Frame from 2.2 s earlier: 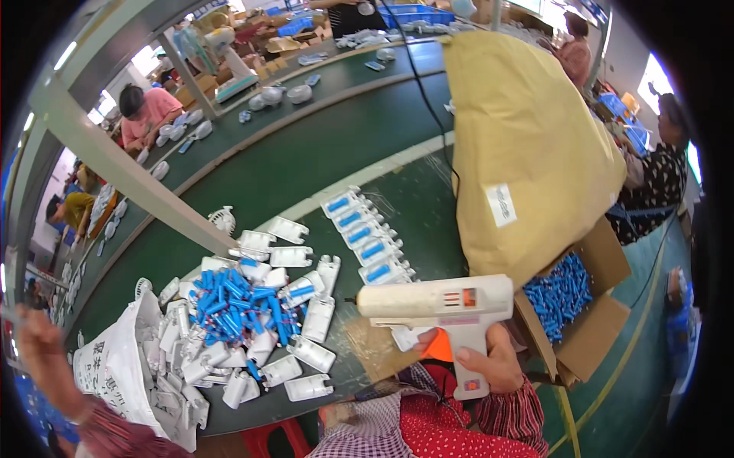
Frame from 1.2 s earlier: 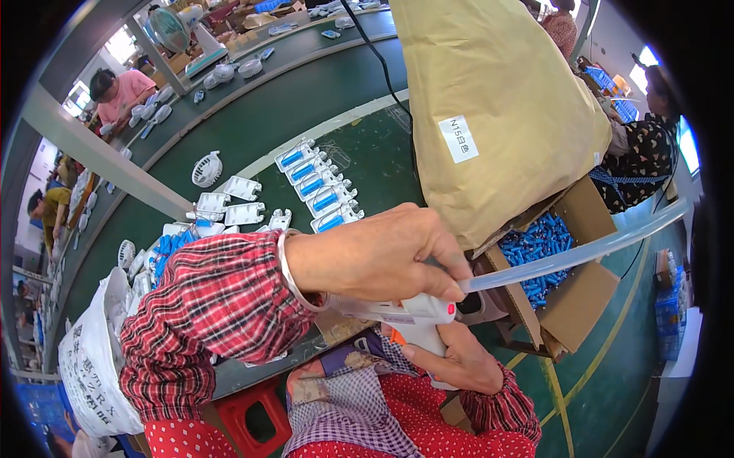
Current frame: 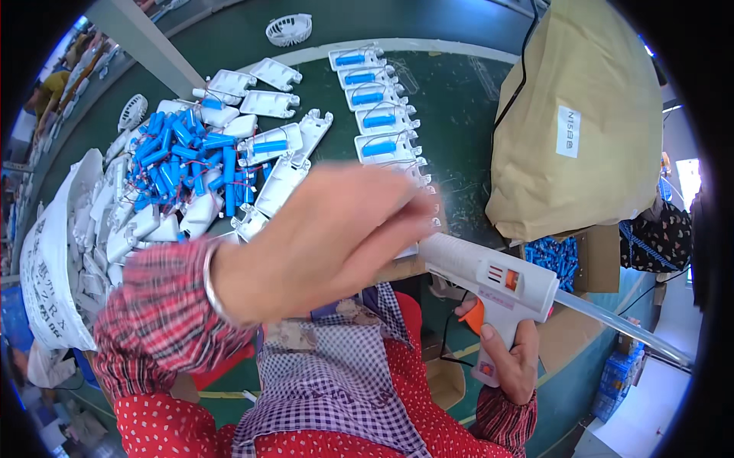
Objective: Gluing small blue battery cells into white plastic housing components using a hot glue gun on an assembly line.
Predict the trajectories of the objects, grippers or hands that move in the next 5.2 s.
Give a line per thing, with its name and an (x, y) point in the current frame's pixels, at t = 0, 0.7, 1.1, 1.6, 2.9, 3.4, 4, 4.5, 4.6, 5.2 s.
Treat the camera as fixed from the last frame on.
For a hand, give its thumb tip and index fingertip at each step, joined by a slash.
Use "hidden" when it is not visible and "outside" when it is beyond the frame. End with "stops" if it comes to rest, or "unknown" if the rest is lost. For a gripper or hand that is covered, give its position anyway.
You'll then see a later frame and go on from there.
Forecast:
long translucent glue stick: (619, 325) (616, 313) (614, 322) (617, 324) (614, 324) (605, 325) (603, 332) (605, 328) (606, 327) (618, 320)
blue battery cell with wires: hidden hidden hidden hidden (312, 235) (322, 232) (406, 231) stops
left hand: (430, 240)/(427, 222) outside (255, 262)/(254, 240) (229, 181)/(226, 175) (297, 258)/(314, 230) (314, 242)/(314, 226) (402, 243)/(400, 226) (395, 246)/(395, 229) stops
right hand: (486, 330)/(491, 295) (482, 320)/(487, 295) (498, 323)/(504, 295) (499, 322)/(507, 290) (493, 327)/(499, 288) (484, 331)/(490, 297) (488, 337)/(495, 299) unknown

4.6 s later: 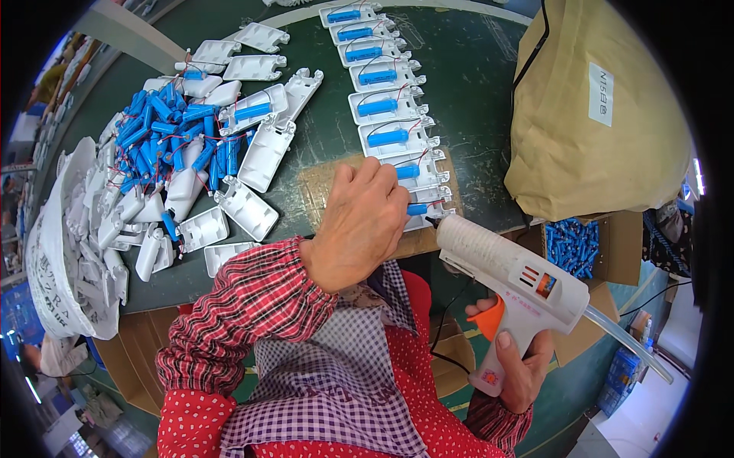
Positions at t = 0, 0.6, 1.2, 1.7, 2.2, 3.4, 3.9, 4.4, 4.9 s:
white hot glue gun with orange trigger: (520, 284) (519, 267) (525, 273) (529, 280) (544, 266) outside (346, 4) (329, 9) (339, 6)
long translucent glue stick: (631, 340) (645, 335) (649, 338) (638, 327) (654, 330) hidden outside outside outside
white plastic housing: (262, 38) (262, 38) (262, 38) (262, 38) (262, 38) (289, 34) (291, 37) stops
left hand: (400, 219)/(401, 201) (399, 220)/(400, 202) (402, 221)/(402, 204) (363, 233)/(364, 212) (277, 127)/(272, 122) (286, 53)/(288, 17) (292, 55)/(271, 4) (287, 61)/(263, 12) (289, 57)/(265, 10)
right hand: (503, 335)/(513, 289) (500, 319)/(512, 275) (504, 321)/(513, 285) (517, 328)/(530, 282) (542, 301)/(538, 248) (425, 25)/(415, 14) (343, 23)/(345, 19) (324, 30)/(329, 24) (334, 30)/(338, 27)

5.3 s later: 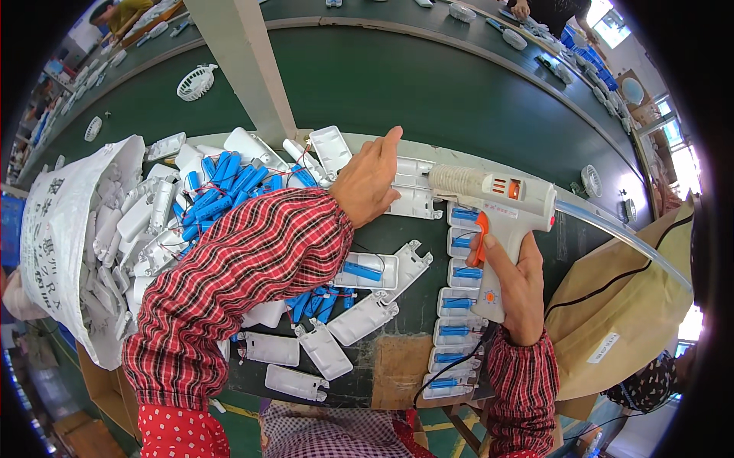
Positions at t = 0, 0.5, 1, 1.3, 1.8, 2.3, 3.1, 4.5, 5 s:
white hot glue gun with orange trigger: (499, 207) (493, 206) (488, 316) (491, 289) (516, 225) (523, 225) (518, 230) (496, 200) (498, 212)
long translucent glue stick: (628, 237) (625, 230) (642, 262) (638, 242) (632, 261) (635, 273) (631, 276) (615, 221) (617, 235)
blue battery cell with wires: (361, 271) (361, 271) (362, 271) (363, 271) (364, 270) (393, 172) (408, 143) (407, 174) (409, 173)
left hand: (395, 193)/(400, 130) (397, 187)/(402, 129) (611, 248)/(604, 230) (569, 222)/(575, 205) (358, 268)/(353, 250) (391, 188)/(386, 160) (404, 144)/(398, 140) (398, 180)/(398, 168) (401, 177)/(398, 168)
right hand: (489, 236)/(487, 221) (482, 235)/(480, 221) (493, 267)/(494, 238) (488, 250)/(490, 222) (507, 257)/(502, 232) (510, 260)/(505, 234) (506, 268)/(505, 243) (486, 229)/(485, 209) (486, 244)/(486, 223)

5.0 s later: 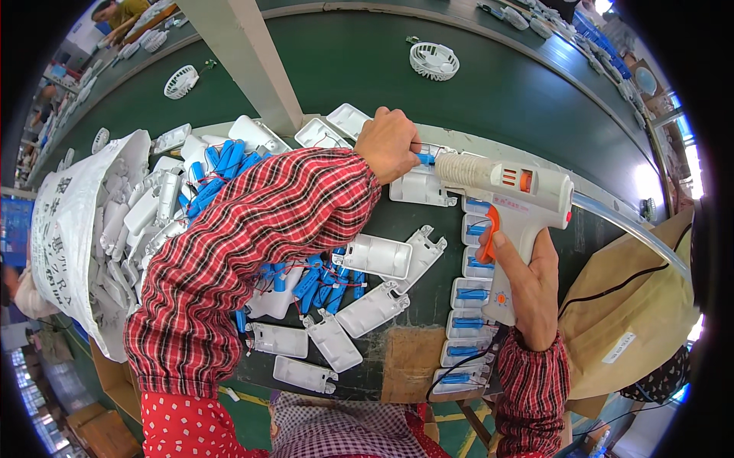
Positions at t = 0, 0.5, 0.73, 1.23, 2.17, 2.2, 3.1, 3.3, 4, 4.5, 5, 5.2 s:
white hot glue gun with orange trigger: (514, 199) (523, 214) (497, 225) (492, 219) (511, 242) (508, 263) (534, 239) (553, 247) (579, 282) (566, 260) (557, 254) (553, 250)
long translucent glue stick: (637, 229) (638, 247) (621, 243) (627, 234) (634, 238) (644, 246) (642, 277) (659, 296) (663, 341) (666, 327) (657, 306) (654, 299)
blue battery cell with wires: hidden hidden hidden hidden hidden hidden hidden hidden (334, 303) (350, 283) (398, 200) (427, 190)
left hand: (412, 162)/(408, 152) (393, 181)/(384, 170) (388, 204)/(381, 171) (396, 205)/(388, 168) (605, 241)/(596, 183) (629, 263)/(619, 207) (345, 286)/(344, 276) (349, 294)/(355, 279) (330, 206)/(342, 209) (349, 176)/(374, 239) (384, 180)/(380, 185) (404, 191)/(402, 182)
right hand: (501, 234)/(501, 211) (516, 251)/(512, 221) (495, 259)/(491, 231) (484, 253)/(481, 235) (492, 257)/(494, 231) (501, 266)/(504, 240) (524, 284)/(521, 249) (536, 299)/(534, 256) (569, 335)/(568, 284) (555, 312)/(554, 268) (547, 302)/(545, 262) (543, 296)/(540, 260)

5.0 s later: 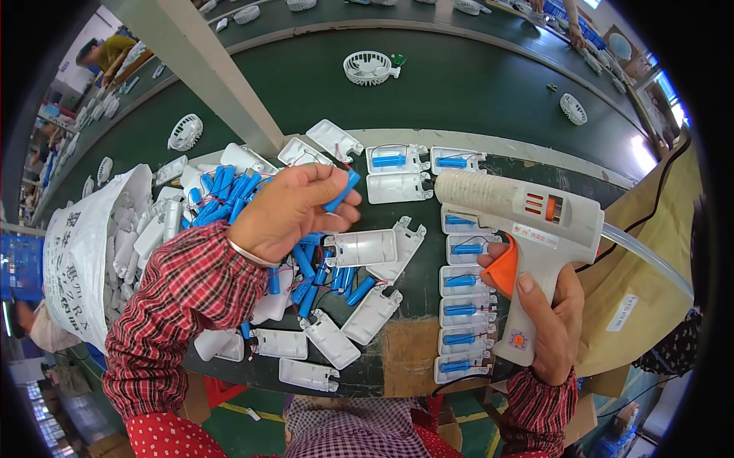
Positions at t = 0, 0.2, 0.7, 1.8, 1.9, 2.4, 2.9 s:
white hot glue gun with orange trigger: (532, 224) (528, 222) (508, 224) (482, 200) (489, 204) (498, 214) (510, 224)
long translucent glue stick: (651, 258) (647, 251) (635, 243) (608, 198) (614, 205) (620, 218) (634, 237)
blue battery cell with wires: (342, 191) (376, 181) (392, 185) (386, 187) (390, 188) (367, 194) (367, 194)
white plastic housing: (362, 248) (362, 248) (362, 248) (362, 248) (362, 248) (369, 247) (368, 337)
left hand: (353, 182)/(353, 188) (377, 190)/(377, 183) (397, 195)/(392, 184) (393, 193)/(388, 183) (396, 192)/(391, 182) (366, 242)/(369, 227) (361, 308)/(371, 300)
right hand: (527, 274)/(523, 236) (522, 269)/(519, 236) (502, 269)/(501, 245) (475, 239)/(477, 216) (479, 243)/(481, 221) (494, 256)/(491, 227) (510, 275)/(505, 230)

